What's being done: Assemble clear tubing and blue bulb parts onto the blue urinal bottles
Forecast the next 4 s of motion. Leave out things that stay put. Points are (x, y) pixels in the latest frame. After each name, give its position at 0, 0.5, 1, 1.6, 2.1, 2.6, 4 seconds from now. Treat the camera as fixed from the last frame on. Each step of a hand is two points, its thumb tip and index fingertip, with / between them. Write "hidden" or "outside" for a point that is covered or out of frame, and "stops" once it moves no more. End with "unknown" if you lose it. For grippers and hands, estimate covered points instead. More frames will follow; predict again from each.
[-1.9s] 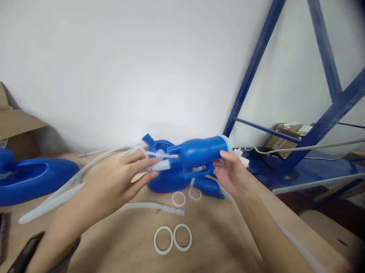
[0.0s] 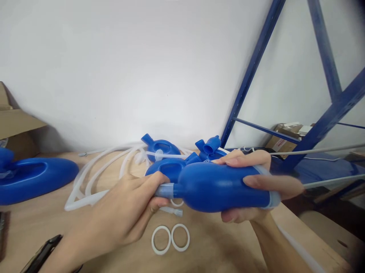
blue bulb receiver with clear rim: hidden (202, 178) (208, 169) (209, 177) (211, 154) hidden (207, 172)
clear corrugated tube with cap: (71, 202) (55, 208) (74, 188) (77, 198) (75, 195) (69, 212) (78, 208)
left hand: (164, 193)/(166, 194) (155, 177)/(166, 168) (164, 174)/(171, 165) (168, 177)/(163, 194) (165, 176)/(175, 159) (164, 159)/(171, 163) (173, 177)/(161, 199)

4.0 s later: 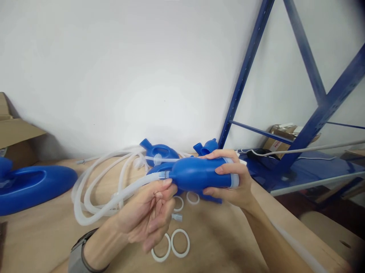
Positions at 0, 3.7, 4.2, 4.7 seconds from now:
blue bulb receiver with clear rim: (202, 174) (200, 166) (216, 151) (193, 166)
clear corrugated tube with cap: (79, 212) (78, 148) (44, 152) (56, 231)
left hand: (170, 181)/(159, 202) (86, 146)/(85, 149) (74, 131)/(57, 106) (94, 161)/(90, 142)
right hand: (201, 190)/(216, 173) (204, 155)/(204, 164) (231, 145)/(221, 145) (200, 158)/(202, 155)

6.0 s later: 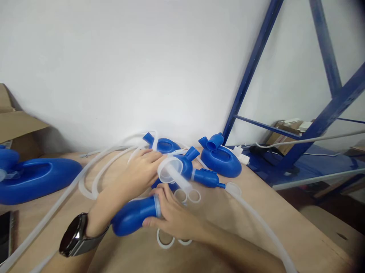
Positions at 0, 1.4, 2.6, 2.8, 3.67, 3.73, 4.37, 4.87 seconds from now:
blue bulb receiver with clear rim: (135, 215) (145, 221) stops
clear corrugated tube with cap: (73, 186) (78, 179) (73, 180) (73, 180) (76, 179) (76, 178) (79, 176) (79, 176)
blue urinal bottle: (180, 168) (180, 168) (163, 182) (154, 177) (154, 177) (154, 177) (157, 180) (157, 183)
small white sealing ring: (180, 196) (180, 196) (180, 196) (180, 196) (181, 193) (184, 185) (199, 160) (187, 165)
left hand: (161, 168)/(163, 170) (172, 167)/(178, 165) (147, 177)/(161, 165) (184, 203)/(187, 203) (184, 200)/(187, 196) (184, 191)/(188, 186) (172, 175)/(169, 158) (168, 180)/(169, 164)
right hand: (141, 224)/(146, 196) (180, 166)/(178, 152) (185, 165)/(182, 147) (186, 164)/(184, 147) (196, 185)/(185, 166) (193, 187)/(182, 165) (195, 156)/(186, 152) (186, 161)/(182, 152)

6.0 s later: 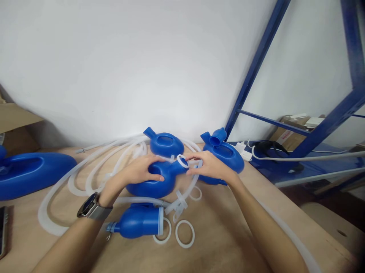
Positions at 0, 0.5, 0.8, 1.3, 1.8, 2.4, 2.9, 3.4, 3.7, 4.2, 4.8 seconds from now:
right hand: (183, 171)/(182, 162) (184, 174)/(191, 173) (182, 176)/(182, 161) (182, 175)/(176, 159) (181, 176)/(174, 159) (184, 174)/(176, 156) (184, 174)/(176, 160) (184, 173)/(176, 164) (181, 172)/(177, 162) (177, 165)/(178, 164) (176, 159)/(184, 166)

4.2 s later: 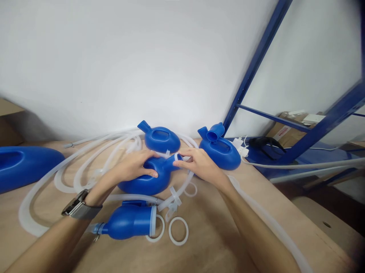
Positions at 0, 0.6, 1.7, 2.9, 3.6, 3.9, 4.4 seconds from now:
right hand: (171, 162)/(173, 160) (171, 155)/(179, 162) (181, 215)/(167, 193) (202, 161)/(193, 146) (182, 166)/(175, 149) stops

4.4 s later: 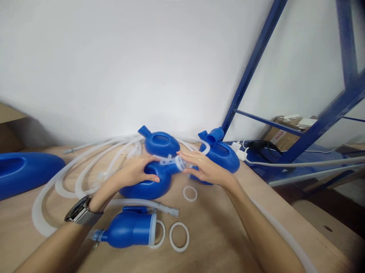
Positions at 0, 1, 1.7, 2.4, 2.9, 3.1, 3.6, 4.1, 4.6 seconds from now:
left hand: (160, 178)/(160, 161) (161, 179)/(163, 160) (161, 177)/(165, 159) (160, 178)/(161, 161) (160, 177)/(161, 162) (161, 177)/(162, 161) (161, 176)/(160, 160) (161, 175)/(159, 161) (160, 176)/(166, 155)

